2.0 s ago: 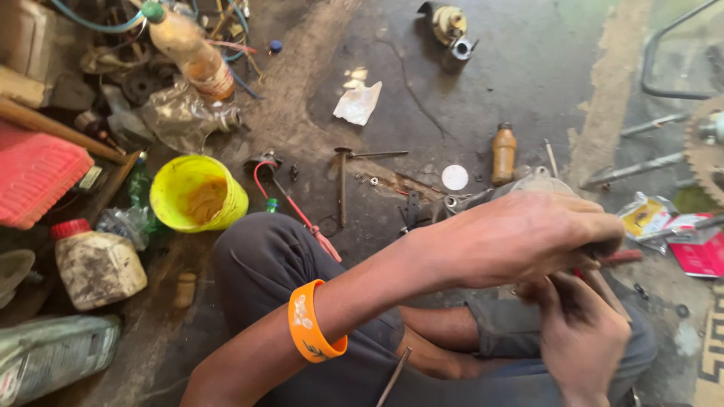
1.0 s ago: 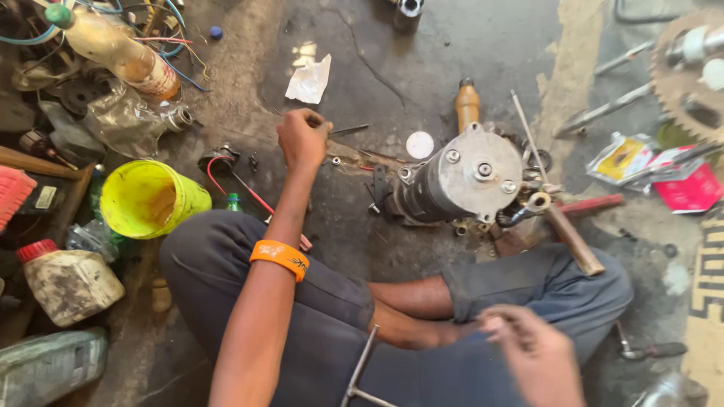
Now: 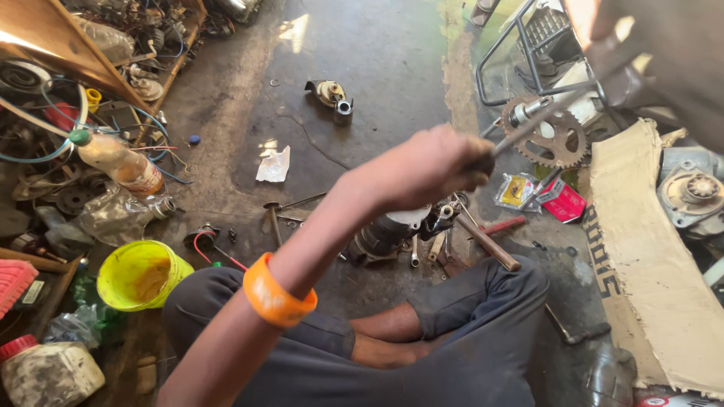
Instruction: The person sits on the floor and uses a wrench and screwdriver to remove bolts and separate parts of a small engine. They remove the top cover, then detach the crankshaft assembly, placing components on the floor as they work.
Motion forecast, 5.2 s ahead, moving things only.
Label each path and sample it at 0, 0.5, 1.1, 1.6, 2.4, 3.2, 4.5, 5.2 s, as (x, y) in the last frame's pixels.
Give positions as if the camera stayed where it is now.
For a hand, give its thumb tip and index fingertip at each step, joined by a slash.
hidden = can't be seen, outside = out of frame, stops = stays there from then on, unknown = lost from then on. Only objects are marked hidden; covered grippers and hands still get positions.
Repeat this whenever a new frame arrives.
T-handle socket wrench: (549, 112) (487, 103) (465, 129) (478, 116) (406, 90) (394, 85) (314, 395) (314, 395)
left hand: (486, 185)/(486, 176) (462, 174)/(459, 170) (466, 189)/(469, 170) (472, 194)/(474, 160) (414, 175)/(390, 158) (413, 159)/(413, 141) (426, 213)/(422, 204) (311, 207)/(314, 203)

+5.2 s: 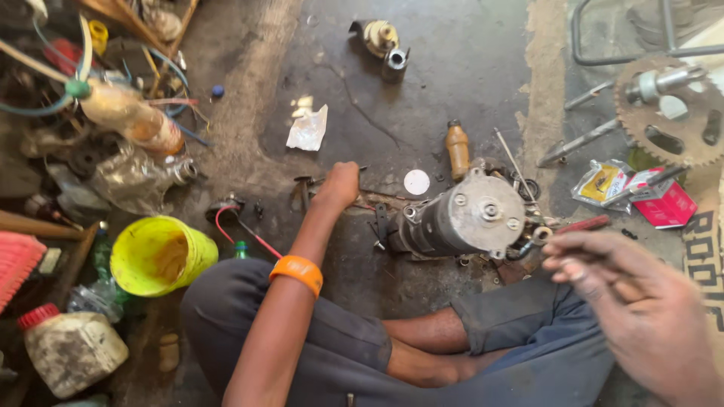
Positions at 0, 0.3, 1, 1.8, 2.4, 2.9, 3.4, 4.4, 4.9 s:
black starter motor body with solenoid: (447, 226) (447, 226) (468, 230) (473, 241) (485, 251) (473, 242) (515, 206) (422, 168) (417, 169)
round silver end cover: (488, 213) (488, 213) (480, 217) (477, 224) (487, 242) (476, 229) (530, 183) (418, 149) (413, 151)
left hand: (350, 178)/(353, 173) (350, 173)/(351, 168) (478, 262)/(474, 165) (482, 278)/(451, 177) (487, 288)/(462, 195) (484, 276)/(453, 188) (514, 246)/(490, 133) (431, 190)/(401, 124) (433, 190)/(399, 128)
right hand: (574, 272)/(559, 246) (581, 269)/(569, 246) outside/(425, 395) (544, 236)/(499, 213) (565, 244)/(508, 216) (545, 230)/(496, 206) (569, 206)/(523, 182) (477, 156)/(449, 143) (468, 152)/(436, 147)

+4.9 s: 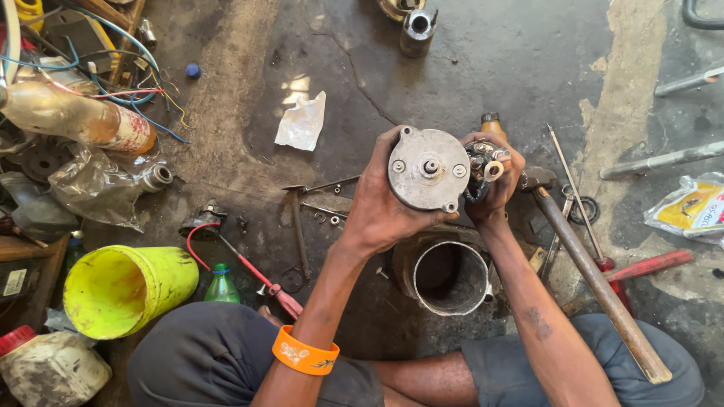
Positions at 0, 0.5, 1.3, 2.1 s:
black starter motor body with solenoid: (436, 181) (436, 182) (433, 173) (419, 172)
round silver end cover: (429, 170) (430, 171) (430, 160) (419, 149)
wooden-handled hammer: (588, 266) (588, 266) (588, 266) (564, 229)
left hand: (455, 215)/(413, 127) (462, 222)/(417, 127) (452, 203)/(412, 131) (448, 197)/(411, 131)
right hand: (509, 164)/(466, 144) (505, 174)/(468, 145) (501, 134)/(465, 116) (537, 237)/(556, 230)

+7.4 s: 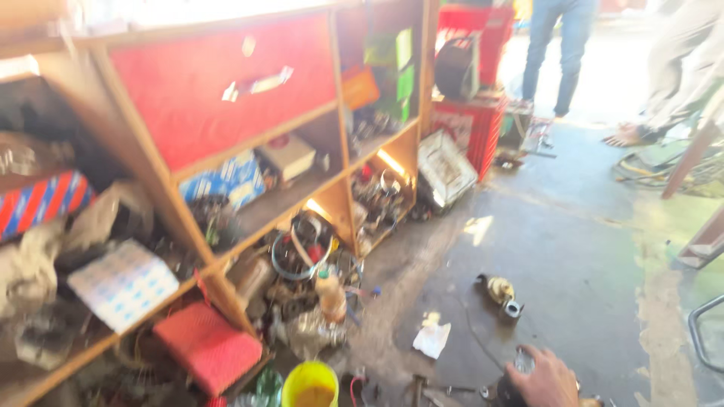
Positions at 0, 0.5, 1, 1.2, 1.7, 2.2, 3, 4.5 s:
black starter motor body with solenoid: (523, 387) (531, 387) (539, 387) (541, 399) (519, 393) (498, 394) (493, 386) (491, 382)
round silver end cover: (526, 362) (525, 363) (525, 365) (536, 376) (509, 379) (493, 378) (489, 372) (491, 367)
right hand: (506, 361)/(520, 343) (504, 359)/(518, 334) (505, 360)/(518, 350) (513, 354)/(521, 346) (513, 386)/(520, 364) outside outside outside

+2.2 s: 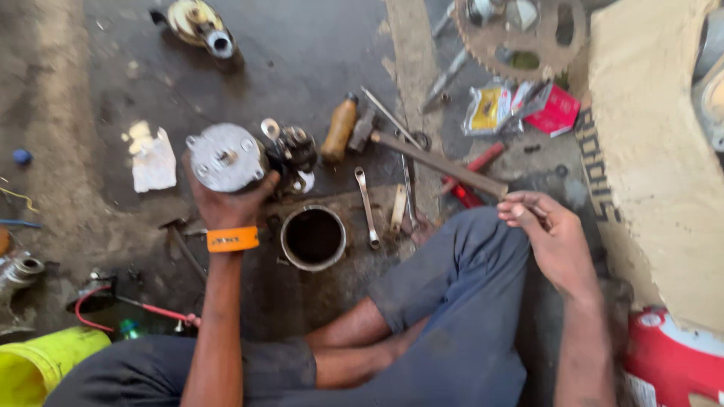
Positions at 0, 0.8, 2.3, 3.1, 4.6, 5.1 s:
T-handle socket wrench: hidden outside (256, 254) (307, 208) (265, 218) (260, 217)
black starter motor body with solenoid: (243, 172) (237, 164) (223, 168) (253, 170) (264, 173) (264, 172)
round silver end cover: (226, 158) (222, 152) (210, 151) (245, 153) (260, 157) (260, 155)
wooden-handled hammer: (430, 161) (313, 187) stops
left hand: (277, 177)/(198, 142) (274, 176)/(200, 148) (266, 168)/(196, 149) (285, 177)/(215, 143) (291, 180)/(229, 141) (291, 178)/(226, 141)
right hand: (512, 210)/(504, 202) outside (354, 207)/(339, 197) (374, 190)/(374, 171) (361, 195)/(347, 173) (366, 191)/(351, 168)

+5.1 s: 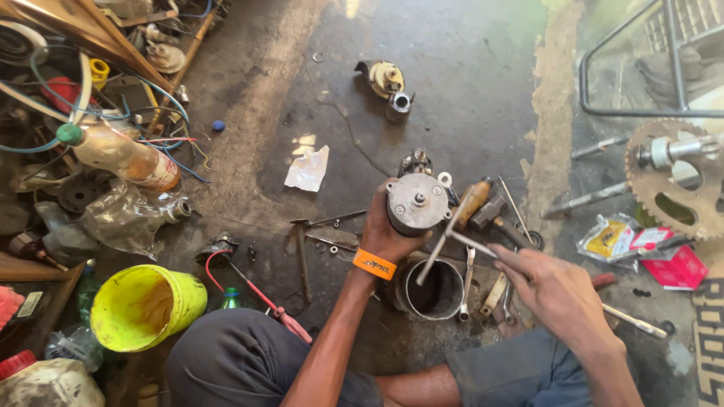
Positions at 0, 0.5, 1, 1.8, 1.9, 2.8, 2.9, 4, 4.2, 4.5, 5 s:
T-handle socket wrench: (520, 267) (526, 220) (489, 230) stops
black starter motor body with solenoid: (414, 216) (421, 218) (425, 216) (419, 216) (420, 216) (426, 205) (425, 205) (415, 211) (412, 211) (414, 217) (414, 219)
round silver end cover: (417, 201) (426, 204) (432, 204) (422, 203) (423, 203) (490, 136) (518, 136) (493, 149) stops
left hand: (432, 229)/(399, 180) (433, 234)/(403, 182) (438, 232)/(409, 181) (438, 230)/(407, 179) (438, 230)/(407, 178) (437, 228)/(410, 181) (437, 228)/(409, 181) (418, 243)/(413, 184) (423, 244)/(408, 179) (433, 236)/(406, 186) (439, 240)/(408, 184)
right hand: (505, 269)/(496, 244) (515, 216)/(518, 200) (471, 199)/(477, 158) (435, 234)/(401, 168) (438, 234)/(401, 167) (496, 186)/(491, 93) (502, 171)/(517, 102) (468, 153)/(436, 164) (467, 155)/(423, 177) (469, 168)/(428, 184) (465, 168)/(427, 185)

